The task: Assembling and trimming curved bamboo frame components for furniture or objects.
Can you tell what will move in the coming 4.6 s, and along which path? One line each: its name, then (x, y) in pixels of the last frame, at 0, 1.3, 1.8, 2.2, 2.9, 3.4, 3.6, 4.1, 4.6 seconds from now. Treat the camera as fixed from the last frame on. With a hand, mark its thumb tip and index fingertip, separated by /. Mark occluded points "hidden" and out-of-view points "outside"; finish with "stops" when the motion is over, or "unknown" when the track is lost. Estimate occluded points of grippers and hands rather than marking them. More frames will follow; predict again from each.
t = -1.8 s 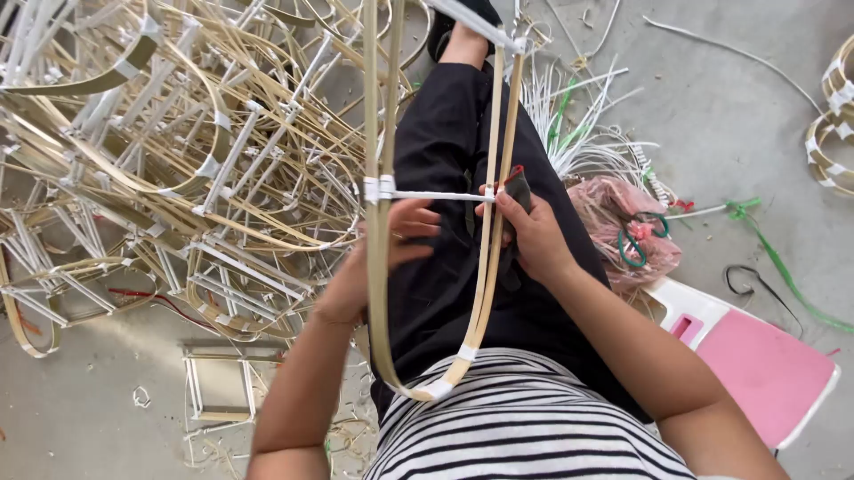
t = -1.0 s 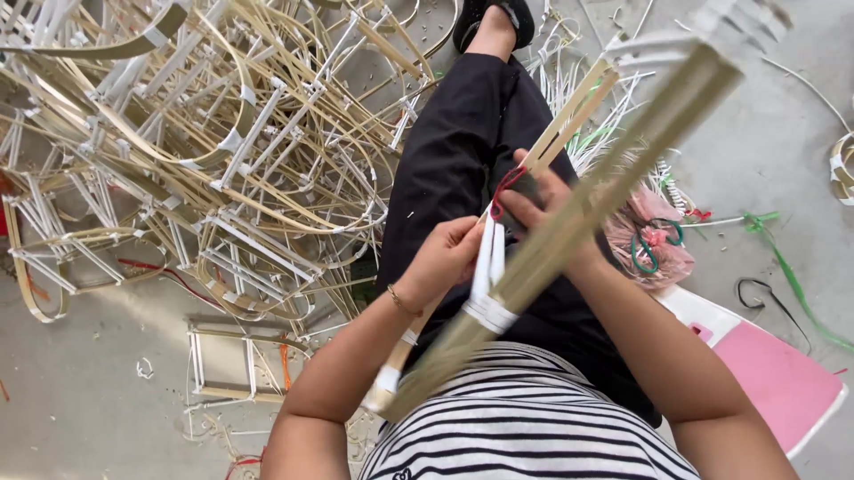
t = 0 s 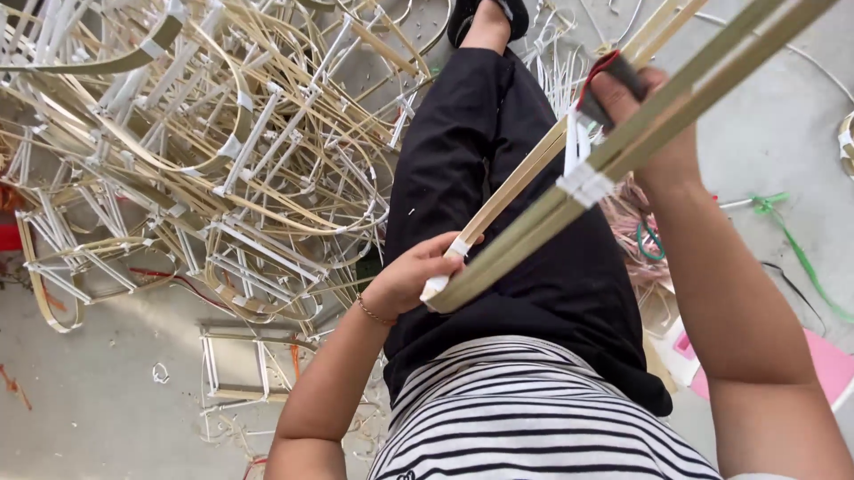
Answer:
U-shaped bamboo frame with white crossbars: (576, 153) (543, 196) (496, 222) (492, 234) (445, 232) (311, 293) (359, 314) (380, 321) (358, 325)
gray work glove with red cuff: (614, 91) (622, 179) (627, 247) (591, 281) (628, 322) (789, 345) (777, 293) (777, 293) (735, 283)
left hand: (464, 262)/(482, 240) (454, 267)/(471, 266) (398, 181)/(351, 110) (358, 161)/(342, 107) (305, 132)/(313, 115) (363, 170)/(368, 199) (396, 221)/(400, 229) (430, 253)/(437, 265) (402, 244)/(415, 258)
right hand: (590, 90)/(591, 106) (627, 106)/(604, 121) (585, 149)/(584, 195) (571, 199)/(586, 222) (609, 268)/(614, 238) (707, 309)/(745, 290) (627, 283)/(638, 276) (615, 257)/(622, 253) (724, 285)/(719, 298)

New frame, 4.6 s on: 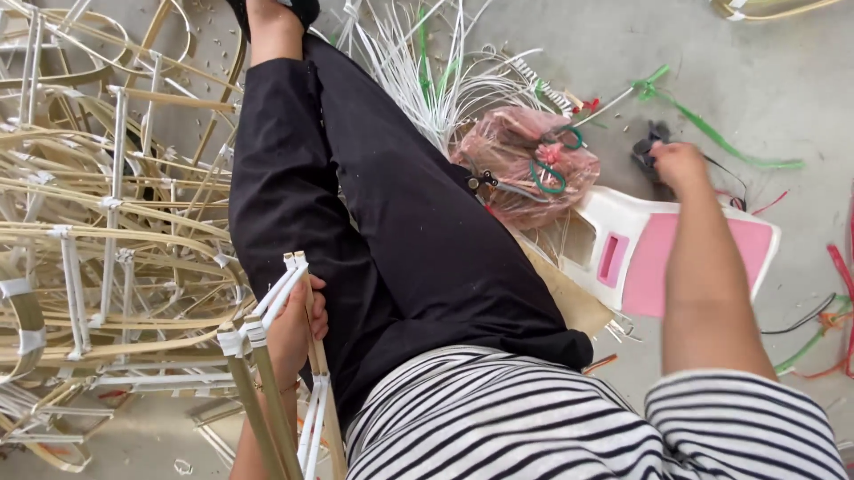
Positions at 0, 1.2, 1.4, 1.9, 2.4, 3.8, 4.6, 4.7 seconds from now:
U-shaped bamboo frame with white crossbars: (287, 387) (337, 394) (372, 390) (368, 448) (394, 444) (365, 439) (386, 421) (393, 413)
gray work glove with red cuff: (654, 153) (594, 316) stops
red-handled pruning shears: (486, 184) (543, 164) (457, 242) (489, 231) (407, 305) (395, 252) (364, 214) (415, 201)
left hand: (297, 281)/(319, 286) (331, 276)/(346, 276) (351, 259)/(364, 264) (348, 305)/(372, 276) (347, 300)/(365, 273) (339, 292)/(357, 272) (363, 284)/(378, 261) (375, 279)/(409, 266)
right hand: (654, 144)/(653, 158) (593, 154)/(594, 143) (509, 267)/(486, 198) (529, 286)/(505, 241) (474, 322)/(413, 264) (436, 263)/(422, 241) (407, 274)/(370, 225) (460, 255)/(421, 199)

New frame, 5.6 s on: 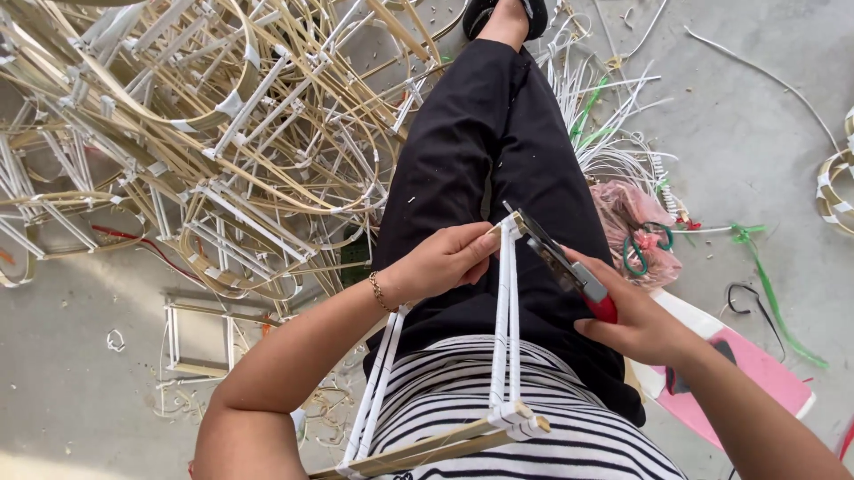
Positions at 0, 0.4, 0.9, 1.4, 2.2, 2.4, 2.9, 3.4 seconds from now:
U-shaped bamboo frame with white crossbars: (427, 373) (423, 381) (422, 385) (422, 387) (427, 400) (434, 389) (400, 334) hidden
red-handled pruning shears: (567, 267) (556, 267) (548, 272) (545, 270) (567, 287) (557, 296) (600, 260) (634, 239)
left hand: (495, 236)/(498, 259) (493, 242)/(497, 267) (477, 242)/(483, 269) (479, 245)/(489, 273) (496, 261)/(504, 287) (504, 274)/(500, 302) (402, 203)/(410, 201) (376, 128)/(341, 57)
right hand: (582, 328)/(564, 253) (568, 322)/(555, 247) (562, 319)/(550, 248) (556, 316)/(547, 248) (570, 345)/(568, 282) (560, 345)/(555, 307) (606, 311)/(581, 282) (618, 271)/(633, 246)

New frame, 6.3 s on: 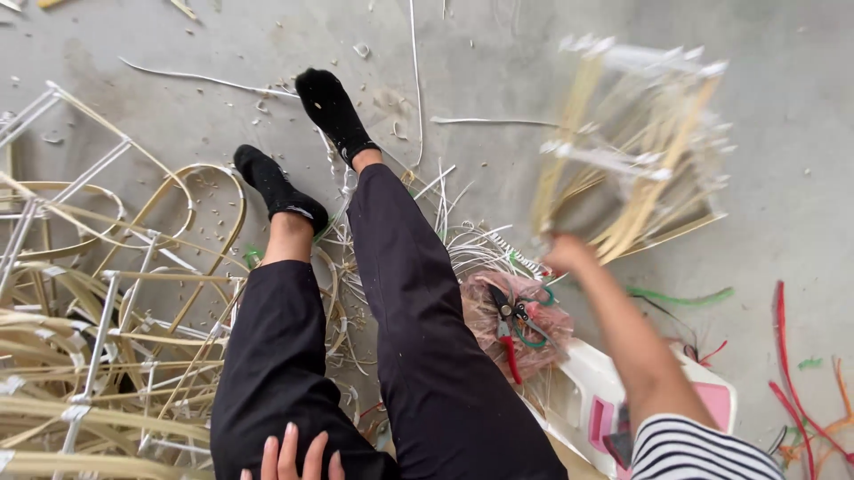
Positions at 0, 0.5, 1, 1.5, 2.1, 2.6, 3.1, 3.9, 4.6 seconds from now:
stack of U-shaped bamboo frames: (638, 160) (535, 214) stops
U-shaped bamboo frame with white crossbars: (607, 157) (474, 191) (368, 403) (405, 365) (297, 424) (263, 474) outside outside outside
left hand: (332, 454)/(319, 438) (341, 415)/(323, 397) (336, 465)/(321, 442) (349, 477)/(338, 460) outside outside outside outside outside
right hand: (541, 262)/(551, 257) (456, 306)/(451, 284) outside outside/(427, 455) outside outside (371, 469)/(350, 413) outside outside

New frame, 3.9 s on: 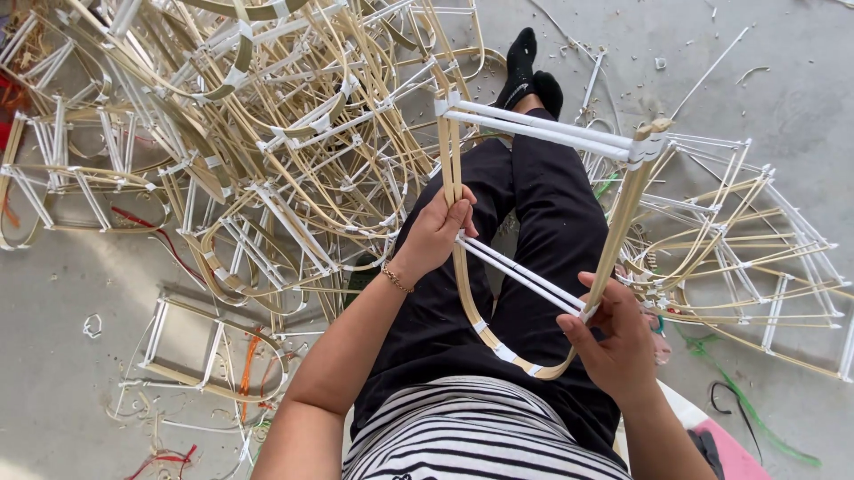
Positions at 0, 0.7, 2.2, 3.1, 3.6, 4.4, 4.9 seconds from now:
red-handled pruning shears: (628, 339) (628, 339) (607, 337) (571, 327) (606, 288) (627, 282) (598, 300)
U-shaped bamboo frame with white crossbars: (534, 253) (443, 187) (478, 392) (461, 407) (462, 326) (470, 377) (462, 322)
left hand: (467, 201)/(472, 204) (444, 111)/(438, 81) (545, 281)/(564, 280) (525, 294)/(540, 288) (490, 203)/(494, 194) (557, 286)/(561, 299) (520, 212)/(531, 219)
right hand: (563, 321)/(585, 279) (627, 328)/(662, 296) (611, 398)/(597, 335) (576, 377)/(569, 306) (579, 329)/(576, 291) (614, 318)/(622, 297) (610, 333)/(617, 290)

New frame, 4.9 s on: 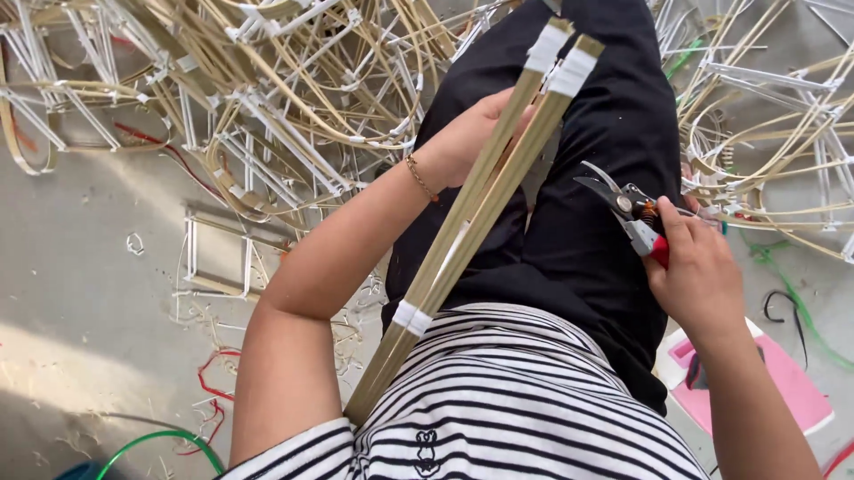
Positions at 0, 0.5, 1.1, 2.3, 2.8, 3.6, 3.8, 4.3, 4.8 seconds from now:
red-handled pruning shears: (635, 213) (684, 235) hidden hidden hidden hidden hidden hidden hidden
U-shaped bamboo frame with white crossbars: (754, 87) (754, 87) (813, 93) (673, 95) (654, 79) (612, 102) (615, 118) (608, 130) (589, 133)
left hand: (534, 105)/(551, 114) outside (521, 177)/(527, 143) (560, 117)/(573, 99) (572, 153)/(587, 144) (515, 112)/(533, 80) (497, 114)/(520, 70) (514, 102)/(516, 132) (503, 105)/(507, 128)
right hand: (645, 253)/(663, 201) (668, 258)/(689, 226) (724, 186)/(771, 175) (719, 270)/(677, 276) (675, 294)/(633, 284) (696, 181)/(681, 144) (670, 175)/(674, 157) (709, 133)/(673, 118) (681, 126)/(661, 141)

